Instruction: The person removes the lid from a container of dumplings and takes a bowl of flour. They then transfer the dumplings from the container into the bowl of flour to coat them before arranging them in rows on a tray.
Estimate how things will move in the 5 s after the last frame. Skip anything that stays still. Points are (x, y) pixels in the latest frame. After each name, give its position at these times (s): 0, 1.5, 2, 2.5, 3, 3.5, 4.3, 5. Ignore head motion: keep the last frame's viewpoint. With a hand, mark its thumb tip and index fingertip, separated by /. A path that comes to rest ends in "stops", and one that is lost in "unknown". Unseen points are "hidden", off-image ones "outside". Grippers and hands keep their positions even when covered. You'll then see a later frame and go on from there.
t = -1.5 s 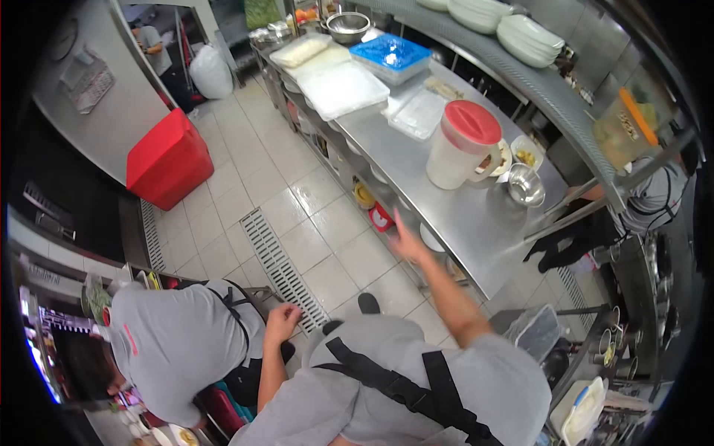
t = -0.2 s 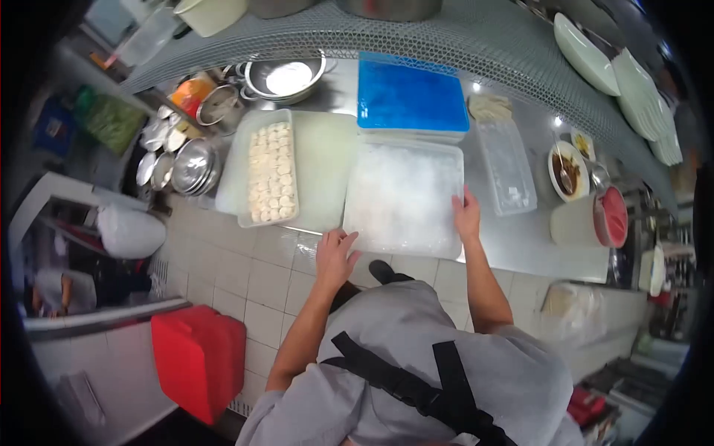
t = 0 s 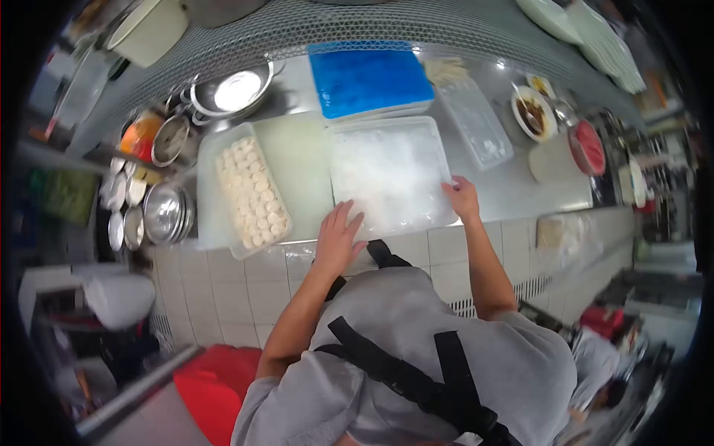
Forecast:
large translucent plastic lid: (389, 175) (386, 176) (388, 177) (445, 134) (386, 66) (389, 73) stops
left hand: (363, 242)/(359, 216) (357, 245)/(332, 204) (351, 236)/(323, 210) (348, 240)/(313, 224) (298, 281)/(277, 277) (221, 306)/(215, 303) (120, 248)/(126, 252) (107, 262)/(107, 262)
right hand: (443, 189)/(450, 182) (460, 193)/(458, 185) (469, 183)/(464, 162) (539, 137)/(523, 118) (437, 84)/(432, 74) (451, 134)/(456, 129) (287, 198)/(293, 194) (286, 197)/(292, 193)

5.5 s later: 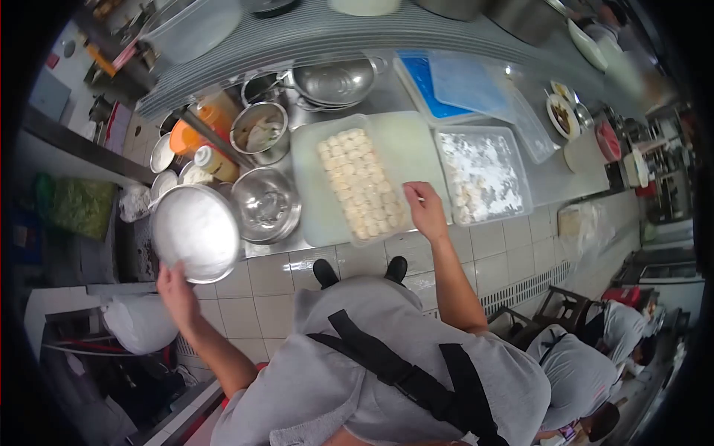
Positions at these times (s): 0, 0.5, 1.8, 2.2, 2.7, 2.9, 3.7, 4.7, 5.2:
steel bowl of flour: (195, 233) (452, 182) (415, 118) stops
clear rectangular dumpling container: (359, 181) (359, 181) (373, 183) (385, 209) (358, 208) (360, 200) (360, 199) (365, 201) (367, 205)
left hand: (178, 264)/(177, 250) (408, 190)/(405, 190) (328, 134)/(324, 135) (320, 186)/(315, 184) (337, 270)/(332, 268) (358, 262)/(354, 258) (328, 256)/(331, 257) (343, 224)/(326, 211) (374, 182)/(368, 183)
right hand: (407, 191)/(406, 187) (473, 198)/(466, 193) (431, 214)/(428, 223) (448, 206)/(448, 211) (399, 162)/(395, 160) (399, 157)/(398, 156) (373, 147)/(372, 145) (394, 204)/(400, 203) (407, 196)/(411, 189)

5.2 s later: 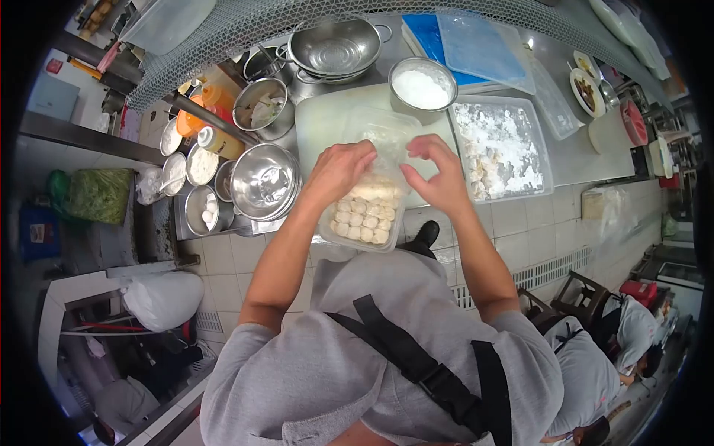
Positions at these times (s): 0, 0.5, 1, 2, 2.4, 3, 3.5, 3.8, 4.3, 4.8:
clear rectangular dumpling container: (370, 182) (370, 182) (370, 182) (370, 182) (361, 153) stops
clear plastic liner sheet: (377, 167) (375, 161) (374, 144) (371, 147) (364, 125) (357, 115) stops
clump of raw dumplings: hidden hidden hidden hidden hidden (376, 152) (367, 154) (369, 156) (383, 138) (431, 106)
left hand: (371, 154)/(365, 156) (373, 136)/(369, 144) (361, 117)/(364, 126) (362, 167)/(356, 140) (366, 173)/(356, 131) (364, 167)/(367, 137) (359, 168)/(357, 144) (353, 167)/(349, 147) (375, 165)/(363, 129) (400, 123)/(396, 95)
right hand: (407, 170)/(411, 163) (386, 197)/(388, 175) (393, 137)/(385, 148) (375, 105)/(370, 126) (377, 96)/(387, 85) (387, 164)/(390, 140) (385, 158)/(374, 138) (389, 151)/(376, 136) (398, 127)/(386, 123) (441, 113)/(432, 100)

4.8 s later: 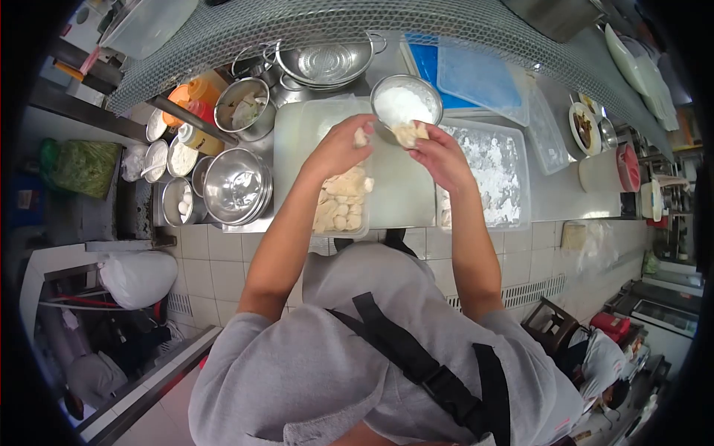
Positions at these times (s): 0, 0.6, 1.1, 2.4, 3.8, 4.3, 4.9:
clump of raw dumplings: (408, 133) (418, 122) (403, 108) stops
clump of raw dumplings: hidden hidden hidden (334, 172) (345, 167) (360, 171) (375, 155)
left hand: (373, 147)/(374, 116) (429, 135)/(431, 105) (398, 113)/(404, 82) (349, 199)/(357, 166) (336, 174)/(339, 157) (345, 169)/(355, 156) (372, 159)/(380, 135)
right hand: (417, 142)/(412, 125) (432, 124)/(429, 110) (435, 102)/(432, 94) (392, 107)/(398, 94) (343, 166)/(336, 152) (369, 164)/(354, 148) (391, 138)/(386, 136)

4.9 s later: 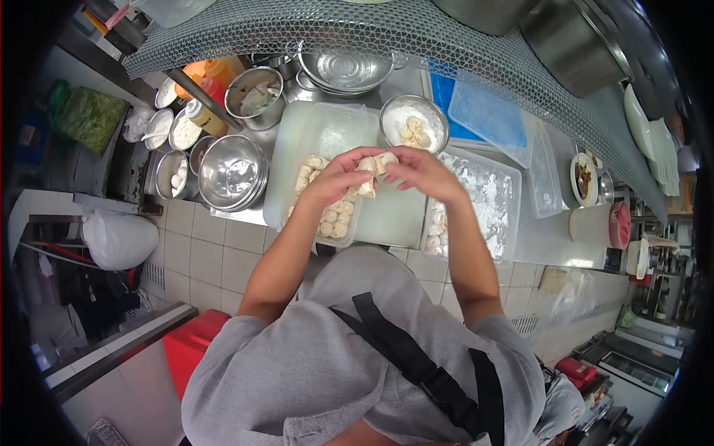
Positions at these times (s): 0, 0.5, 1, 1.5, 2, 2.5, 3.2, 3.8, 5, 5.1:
clump of raw dumplings: (374, 171) (364, 172) (379, 164) (369, 171) (391, 177) (419, 179) (419, 131) hidden hidden hidden
left hand: (370, 175)/(383, 152) (363, 164)/(371, 150) (376, 167)/(379, 143) (370, 183)/(372, 147) (390, 191)/(391, 165) (413, 188)/(424, 172) (379, 123)/(389, 101) (270, 205)/(270, 191) (288, 179)/(296, 162) (295, 180)/(305, 163)
right hand: (393, 159)/(388, 154) (417, 128)/(420, 117) (394, 169)/(392, 160) (389, 161)/(390, 148) (399, 180)/(404, 172) (439, 177)/(433, 168) (466, 160)/(463, 154) (352, 158)/(350, 145) (316, 193)/(315, 171) (319, 190)/(318, 172)

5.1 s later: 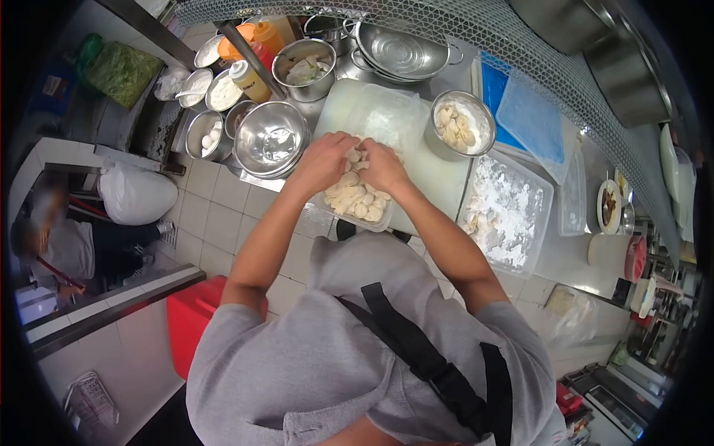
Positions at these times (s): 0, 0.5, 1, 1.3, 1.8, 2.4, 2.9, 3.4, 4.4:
small clump of raw dumplings: hidden (355, 153) (357, 161) (374, 150) (450, 150) (472, 98) hidden hidden hidden
left hand: (340, 156)/(354, 140) (340, 164)/(355, 160) (347, 169)/(354, 155) (377, 165)/(379, 146) (446, 155)/(457, 144) (473, 106)/(475, 91) (349, 170)/(351, 149) (345, 208)/(347, 176) (392, 180)/(405, 166)
right hand: (362, 171)/(362, 152) (492, 120)/(502, 111) (371, 170)/(372, 161) (382, 156)/(381, 150) (463, 152)/(457, 147) (501, 136)/(500, 125) (378, 176)/(372, 162) (357, 198)/(354, 182) (487, 154)/(488, 150)

